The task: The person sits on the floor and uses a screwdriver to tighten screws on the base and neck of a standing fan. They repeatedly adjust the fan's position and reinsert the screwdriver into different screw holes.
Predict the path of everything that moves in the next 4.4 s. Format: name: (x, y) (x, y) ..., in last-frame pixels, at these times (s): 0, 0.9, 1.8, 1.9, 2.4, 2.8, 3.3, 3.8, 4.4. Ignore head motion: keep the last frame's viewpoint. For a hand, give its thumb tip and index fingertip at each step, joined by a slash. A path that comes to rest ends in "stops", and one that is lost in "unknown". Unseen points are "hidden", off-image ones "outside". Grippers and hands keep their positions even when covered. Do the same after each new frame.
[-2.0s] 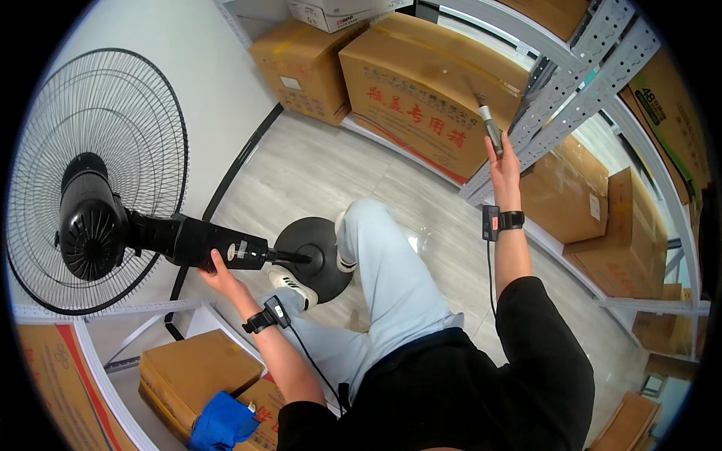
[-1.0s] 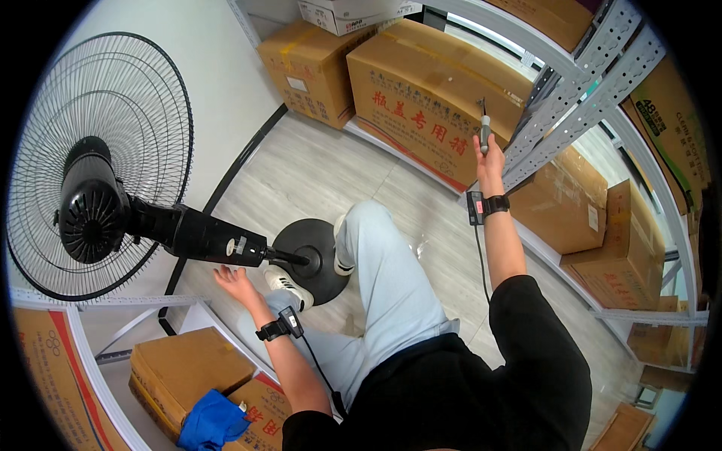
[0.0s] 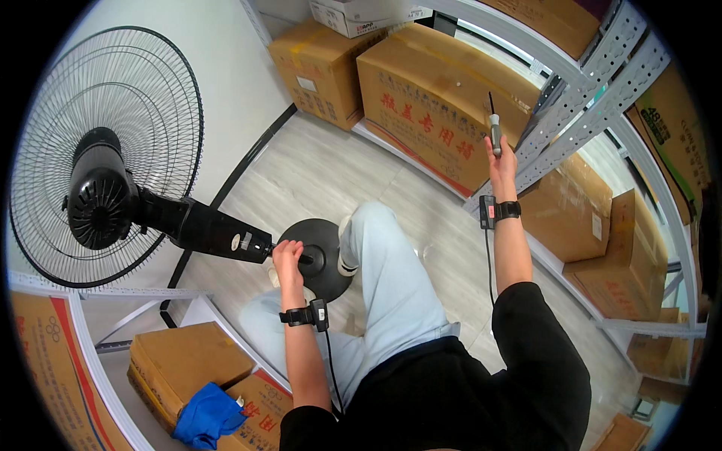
grey-handled screwdriver: (495, 124) (381, 190) (446, 143) (492, 133) (491, 135) (491, 130) (481, 122) (368, 199) (318, 260)
small metal screws: hidden (327, 185) (310, 211) (316, 207) (319, 209) (318, 212) (324, 210) (315, 213) (275, 266)
left hand: (290, 241)/(288, 239) (309, 176)/(330, 166) (305, 201)/(310, 192) (309, 201)/(314, 191) (315, 200)/(321, 192) (314, 202)/(320, 196) (320, 201)/(327, 193) (302, 205)/(314, 196) (269, 260)/(272, 252)
right hand: (505, 137)/(496, 135) (416, 195)/(399, 194) (462, 161)/(449, 159) (499, 147)/(490, 146) (499, 145)/(492, 146) (500, 138)/(493, 140) (495, 135)/(486, 135) (402, 198)/(387, 200) (338, 251)/(335, 252)

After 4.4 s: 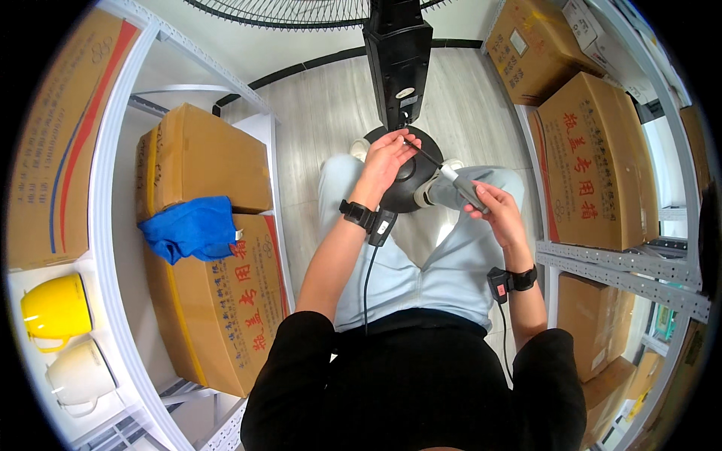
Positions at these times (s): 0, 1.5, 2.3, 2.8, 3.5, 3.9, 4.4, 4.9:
grey-handled screwdriver: (451, 176) (440, 178) (428, 169) (419, 167) stops
black standing fan: (397, 25) (397, 25) (395, 54) stops
left hand: (401, 136)/(407, 132) (392, 146)/(396, 143) (378, 131)/(377, 116) (381, 134)/(386, 117) (383, 131)/(390, 119) (384, 134)/(389, 116) (382, 124)/(390, 116) (379, 115)/(388, 116)
right hand: (480, 187)/(468, 183) (454, 194)/(456, 181) (441, 181)/(435, 180) (431, 178)/(425, 178) (429, 175)/(424, 180) (426, 177)/(420, 184) (421, 184)/(419, 186) (424, 179)/(425, 181)

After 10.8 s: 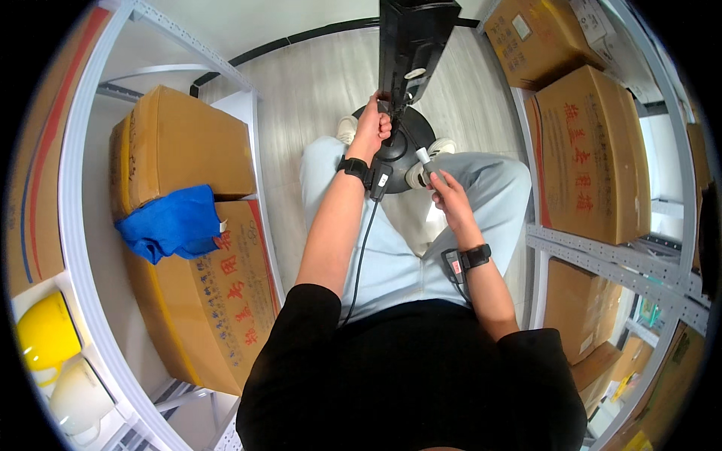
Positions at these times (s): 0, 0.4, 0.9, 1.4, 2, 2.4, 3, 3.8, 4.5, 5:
grey-handled screwdriver: (423, 157) (422, 159) (424, 162) (424, 162) (430, 166) (444, 163) (507, 119) (517, 73) (516, 58) (511, 60)
black standing fan: (415, 36) (422, 18) (422, 18) (422, 18) (422, 18) (422, 18) (422, 18) outside stops
left hand: (376, 98)/(385, 104) (376, 125)/(381, 125) (376, 126)/(380, 121) (373, 120)/(380, 122) (379, 121)/(386, 123) (389, 123)/(395, 125) (372, 108)/(379, 105) (437, 10)/outside (431, 7)/outside (431, 8)/outside
right hand: (433, 173)/(428, 172) (432, 177)/(427, 174) (435, 180)/(433, 176) (435, 182)/(437, 174) (441, 184)/(448, 171) (459, 181)/(466, 166) (516, 152)/(529, 138) (525, 114)/(547, 96) (529, 84)/(551, 73) (521, 89)/(543, 74)

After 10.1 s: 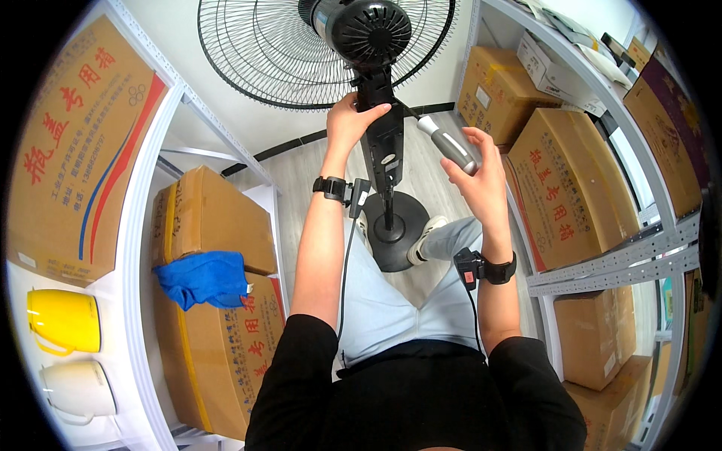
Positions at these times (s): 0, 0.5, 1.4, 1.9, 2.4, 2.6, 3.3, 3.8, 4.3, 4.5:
left hand: (387, 107)/(367, 101) (387, 107)/(367, 100) outside unknown
right hand: (451, 151)/(465, 135) (452, 145)/(466, 132) (452, 143)/(458, 138) (453, 146)/(459, 140) (451, 144)/(454, 140) (451, 144)/(455, 139) (440, 154)/(453, 135) (441, 150)/(453, 141) (438, 142)/(450, 137) (450, 145)/(461, 136)

